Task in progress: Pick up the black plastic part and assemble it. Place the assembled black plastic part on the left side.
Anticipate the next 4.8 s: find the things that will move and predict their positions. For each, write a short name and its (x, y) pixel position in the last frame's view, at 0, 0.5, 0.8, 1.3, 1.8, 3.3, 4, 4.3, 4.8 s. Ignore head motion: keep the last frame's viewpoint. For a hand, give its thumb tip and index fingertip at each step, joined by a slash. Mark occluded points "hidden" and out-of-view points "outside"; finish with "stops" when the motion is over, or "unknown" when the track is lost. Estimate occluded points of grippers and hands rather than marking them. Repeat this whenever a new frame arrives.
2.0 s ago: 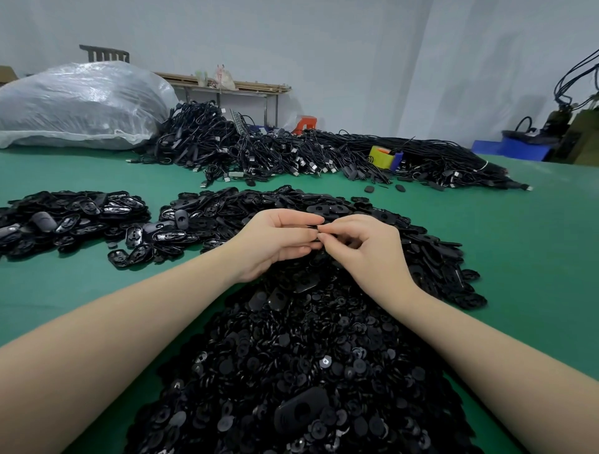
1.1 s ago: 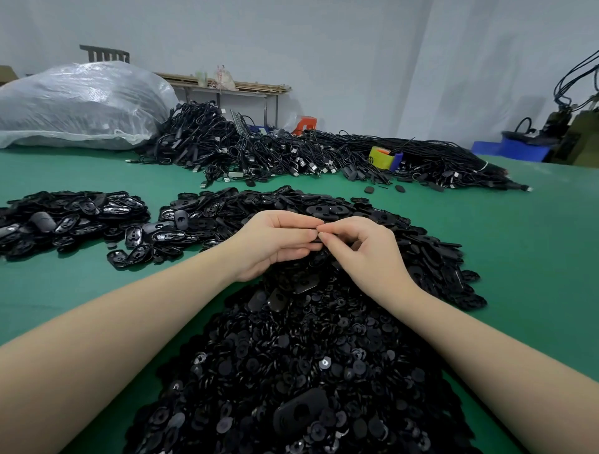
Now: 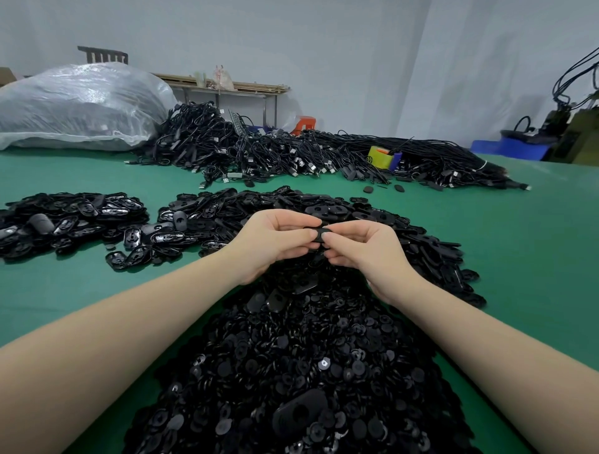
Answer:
left hand: (315, 234)/(321, 223) (318, 237)/(325, 226) (318, 238)/(326, 226) (320, 237)/(330, 233) (317, 235)/(321, 240) (316, 229)/(322, 224) (141, 178)/(131, 162) (310, 239)/(305, 239) (318, 273)/(323, 263)
right hand: (324, 237)/(323, 232) (324, 240)/(325, 236) (324, 240)/(325, 237) (326, 239)/(326, 237) (325, 239)/(329, 236) (327, 227)/(324, 230) (355, 208)/(340, 220) (350, 211)/(336, 224) (351, 211)/(338, 225)

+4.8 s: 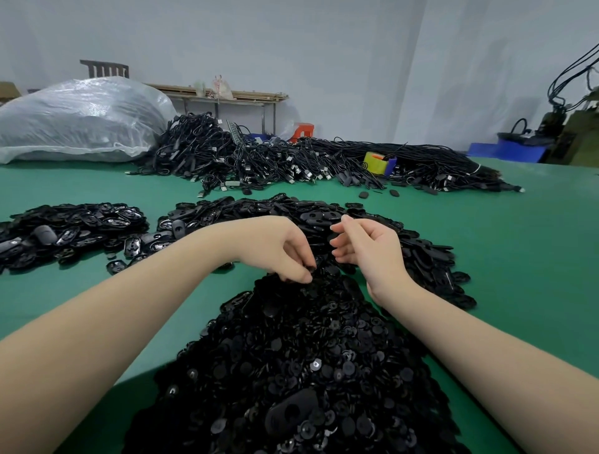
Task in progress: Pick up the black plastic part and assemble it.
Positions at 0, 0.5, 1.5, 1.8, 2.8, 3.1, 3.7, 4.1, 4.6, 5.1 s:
black oval plastic shell: (310, 270) (302, 229) (308, 230) (305, 227) (292, 228) (306, 223) (312, 224) (314, 239) stops
left hand: (312, 277)/(317, 268) (306, 232)/(309, 226) (303, 246)/(314, 222) (301, 243)/(308, 218) (301, 228)/(299, 219) (304, 234)/(305, 219) (306, 227)/(309, 217) (307, 240)/(317, 231) (313, 232)/(324, 232) (312, 231)/(319, 233)
right hand: (343, 217)/(330, 231) (368, 194)/(351, 206) (300, 312)/(301, 308) (310, 215)/(312, 215) (317, 236)/(317, 237) (328, 217)/(331, 218) (328, 234)/(325, 224) (325, 236)/(319, 229) (320, 240)/(317, 235) (319, 237)/(315, 231)

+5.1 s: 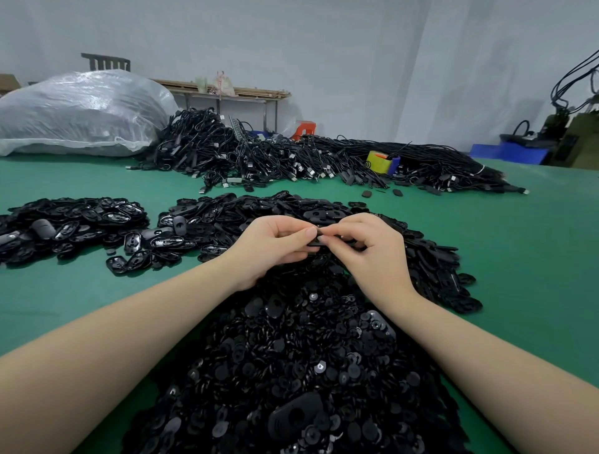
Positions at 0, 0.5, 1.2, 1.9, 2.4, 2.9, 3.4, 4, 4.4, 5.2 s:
left hand: (316, 230)/(324, 232) (317, 230)/(325, 231) (317, 233)/(327, 232) (313, 234)/(317, 224) (313, 235)/(320, 223) (315, 236)/(321, 226) (316, 236)/(321, 228) (310, 234)/(316, 225) (316, 239)/(325, 231) (318, 245)/(328, 235)
right hand: (324, 236)/(319, 230) (323, 235)/(320, 233) (322, 239)/(319, 233) (321, 241)/(320, 237) (322, 240)/(319, 234) (321, 242)/(318, 236) (320, 242)/(317, 235) (322, 235)/(320, 221) (322, 244)/(320, 236) (322, 248)/(321, 244)

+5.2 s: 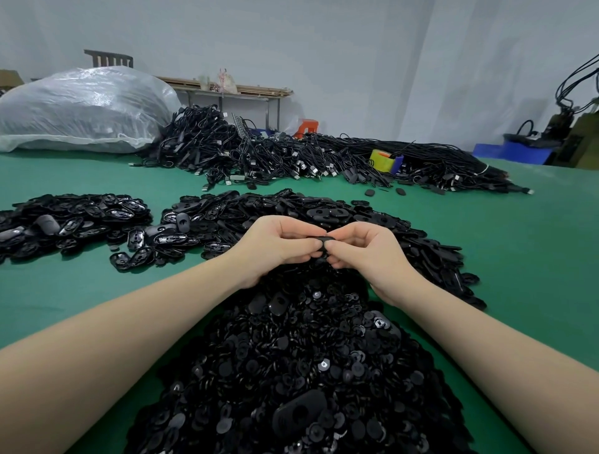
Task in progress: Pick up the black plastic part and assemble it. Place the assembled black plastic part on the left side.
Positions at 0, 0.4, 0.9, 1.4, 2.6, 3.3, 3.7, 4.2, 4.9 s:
black oval plastic shell: (324, 242) (323, 243) (318, 218) hidden hidden hidden hidden hidden hidden
black oval plastic shell: hidden hidden hidden hidden (310, 266) (309, 244) (316, 227) stops
left hand: (321, 243)/(331, 233) (319, 245)/(330, 237) (307, 219)/(313, 207) (136, 190)/(133, 171) (307, 270)/(317, 256) (319, 226)/(322, 217) (311, 220)/(316, 217) (315, 222)/(318, 226) (312, 228)/(315, 219)
right hand: (325, 246)/(325, 242) (324, 247)/(325, 242) (340, 225)/(333, 223) (337, 224)/(330, 227) (334, 227)/(326, 228) (317, 235)/(317, 241) (323, 233)/(322, 238) (329, 227)/(330, 225) (305, 311)/(308, 297)

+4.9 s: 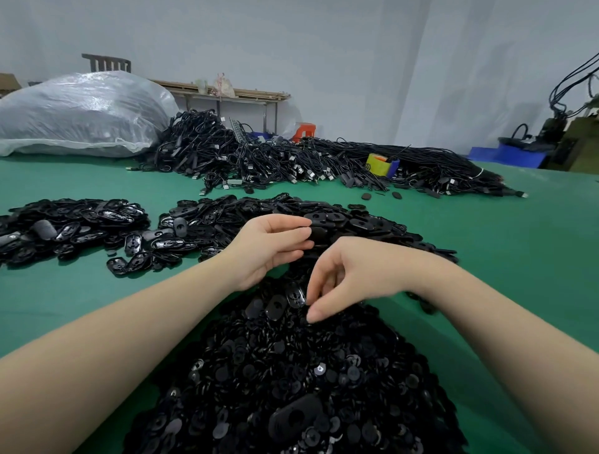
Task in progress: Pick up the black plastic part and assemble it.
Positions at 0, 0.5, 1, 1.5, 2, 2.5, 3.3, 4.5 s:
black oval plastic shell: (316, 233) (317, 233) (317, 234) (318, 238) stops
left hand: (309, 232)/(311, 224) (308, 233)/(310, 226) (309, 231)/(313, 223) (313, 241)/(320, 229) (320, 238)/(326, 236) (319, 237)/(326, 240) (315, 237)/(322, 234) (319, 244)/(323, 236)
right hand: (302, 315)/(305, 301) (301, 310)/(303, 306) (325, 243)/(317, 234) (324, 242)/(320, 231) (325, 243)/(315, 229) (323, 241)/(319, 232) (321, 243)/(320, 236) (320, 248)/(319, 242)

